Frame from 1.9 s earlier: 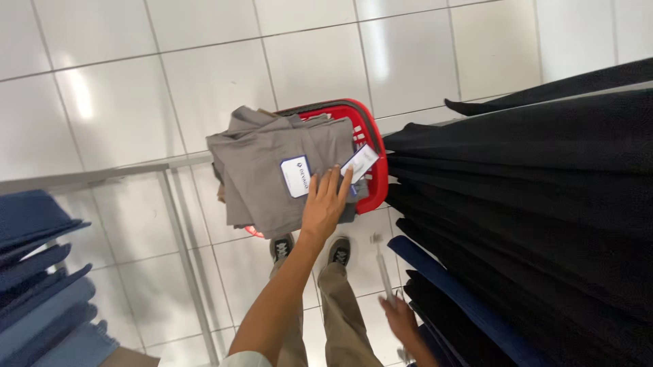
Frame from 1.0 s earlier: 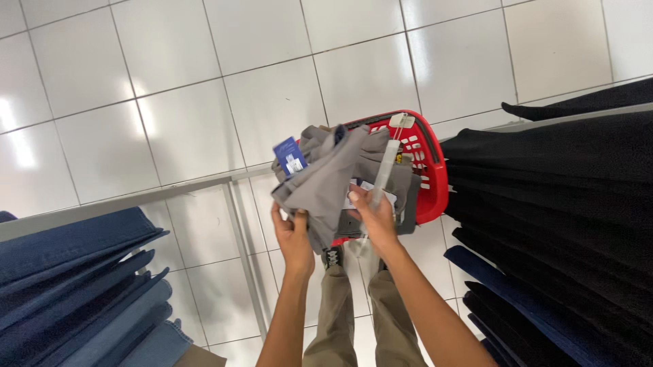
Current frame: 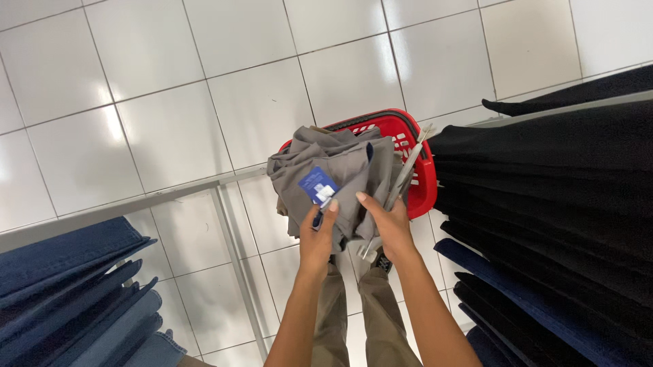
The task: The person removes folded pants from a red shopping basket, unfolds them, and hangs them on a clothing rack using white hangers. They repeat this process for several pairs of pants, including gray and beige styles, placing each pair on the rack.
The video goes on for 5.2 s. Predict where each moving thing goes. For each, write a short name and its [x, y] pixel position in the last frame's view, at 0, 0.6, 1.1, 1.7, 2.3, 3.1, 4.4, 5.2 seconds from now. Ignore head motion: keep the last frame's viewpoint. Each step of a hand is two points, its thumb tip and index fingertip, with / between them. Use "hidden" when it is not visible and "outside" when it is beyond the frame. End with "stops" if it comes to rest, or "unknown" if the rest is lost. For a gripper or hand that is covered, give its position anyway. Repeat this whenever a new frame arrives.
gray pants with navy waistband lining: [345, 194] [344, 229] [362, 291] [383, 305] [378, 282] [357, 263] [340, 187] [357, 211]
white clip hanger: [399, 189] [462, 245] [449, 318] [423, 306] [413, 294] [397, 274] [468, 181] [482, 224]
left hand: [337, 199]/[337, 201] [250, 243]/[242, 239] [298, 295]/[290, 282] [379, 343]/[349, 326] [390, 332]/[355, 296] [362, 315]/[362, 295] [258, 213]/[246, 212] [293, 274]/[300, 283]
right hand: [359, 191]/[382, 184] [423, 245]/[433, 234] [428, 321]/[435, 322] [388, 352]/[408, 338] [380, 326]/[383, 315] [362, 289]/[364, 275] [444, 188]/[455, 195] [452, 236]/[466, 245]

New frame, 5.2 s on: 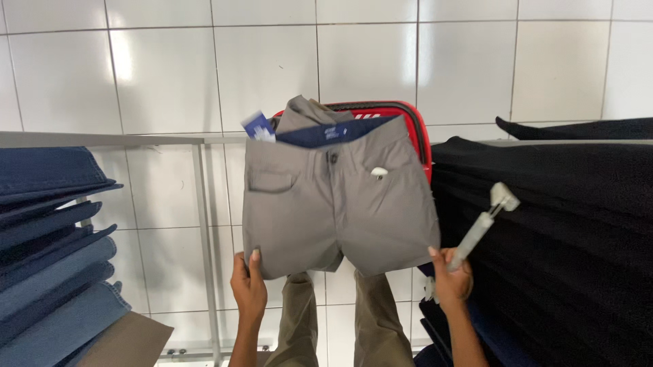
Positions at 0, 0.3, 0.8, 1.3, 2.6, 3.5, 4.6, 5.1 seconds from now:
gray pants with navy waistband lining: [339, 202] [337, 191] [332, 195] [327, 200] [329, 202] [310, 207] [318, 205] [332, 198]
white clip hanger: [467, 245] [444, 214] [347, 182] [339, 171] [306, 158] [301, 157] [302, 155] [307, 156]
left hand: [254, 254]/[259, 265] [271, 228]/[248, 222] [268, 186]/[264, 187] [259, 189]/[249, 176] [262, 193]/[249, 176] [249, 198]/[245, 186] [259, 190]/[248, 175] [262, 175]/[236, 164]
right hand: [433, 250]/[444, 263] [422, 223]/[431, 230] [361, 182]/[362, 179] [350, 183]/[342, 166] [270, 173]/[267, 157] [243, 182]/[241, 172] [244, 185]/[233, 163] [386, 138]/[381, 132]

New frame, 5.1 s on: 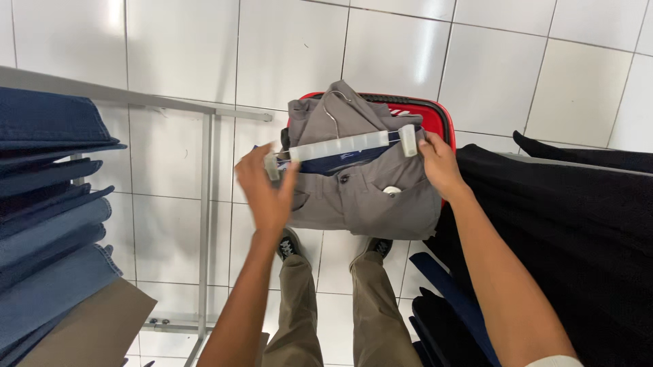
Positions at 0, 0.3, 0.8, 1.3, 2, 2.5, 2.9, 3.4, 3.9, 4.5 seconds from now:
gray pants with navy waistband lining: [359, 194] [361, 201] [375, 200] [379, 199] [388, 200] [386, 202] [379, 203] [369, 197] [356, 206] [365, 255]
white clip hanger: [340, 147] [332, 148] [352, 154] [348, 163] [349, 171] [348, 173] [351, 171] [350, 159] [342, 176] [366, 244]
left hand: [295, 162]/[272, 146] [409, 154]/[403, 122] [433, 149]/[430, 138] [434, 164]/[425, 148] [433, 156]/[422, 144] [434, 164]/[425, 151] [436, 168]/[426, 151] [286, 160]/[263, 156] [279, 178]/[273, 187] [281, 280]/[275, 250]
right hand: [419, 140]/[413, 133] [420, 148]/[420, 141] [428, 156]/[425, 160] [433, 162]/[431, 163] [443, 165]/[438, 170] [440, 169]/[438, 171] [436, 163]/[433, 166] [414, 148]/[418, 135] [411, 158]/[416, 155] [449, 245]/[448, 224]

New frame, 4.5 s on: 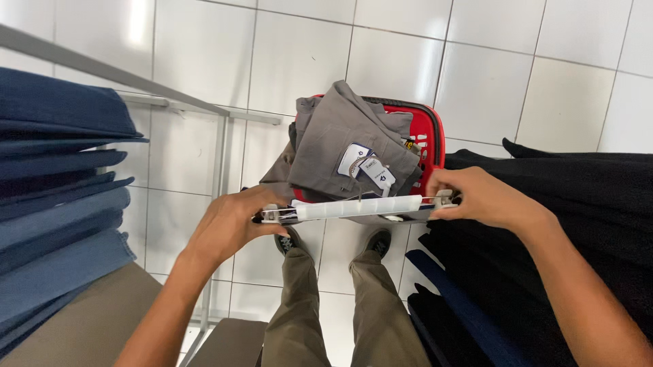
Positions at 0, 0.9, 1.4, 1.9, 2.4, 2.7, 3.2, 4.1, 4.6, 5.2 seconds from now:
gray pants with navy waistband lining: [357, 217] outside outside outside outside outside outside outside outside outside
white clip hanger: [358, 208] outside outside outside outside outside outside outside outside hidden
left hand: [286, 234]/[282, 208] outside outside unknown
right hand: [429, 211]/[429, 196] [132, 275]/[87, 267] outside outside outside outside outside outside outside unknown

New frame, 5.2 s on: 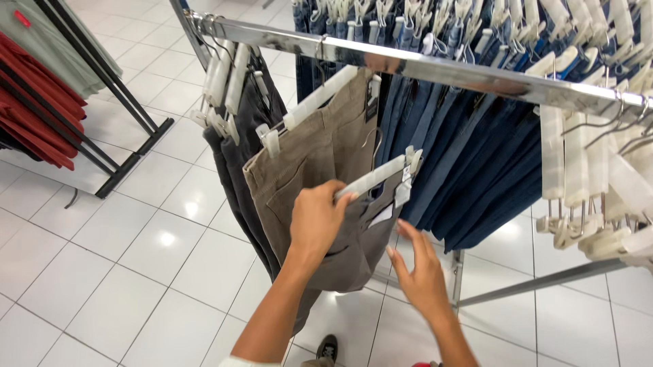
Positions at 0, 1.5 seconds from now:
gray pants with navy waistband lining: [357, 240] [359, 165]
white clip hanger: [365, 181] [360, 106]
left hand: [353, 195]/[346, 191] [346, 129]/[337, 120]
right hand: [390, 250]/[399, 222] [356, 308]/[361, 293]

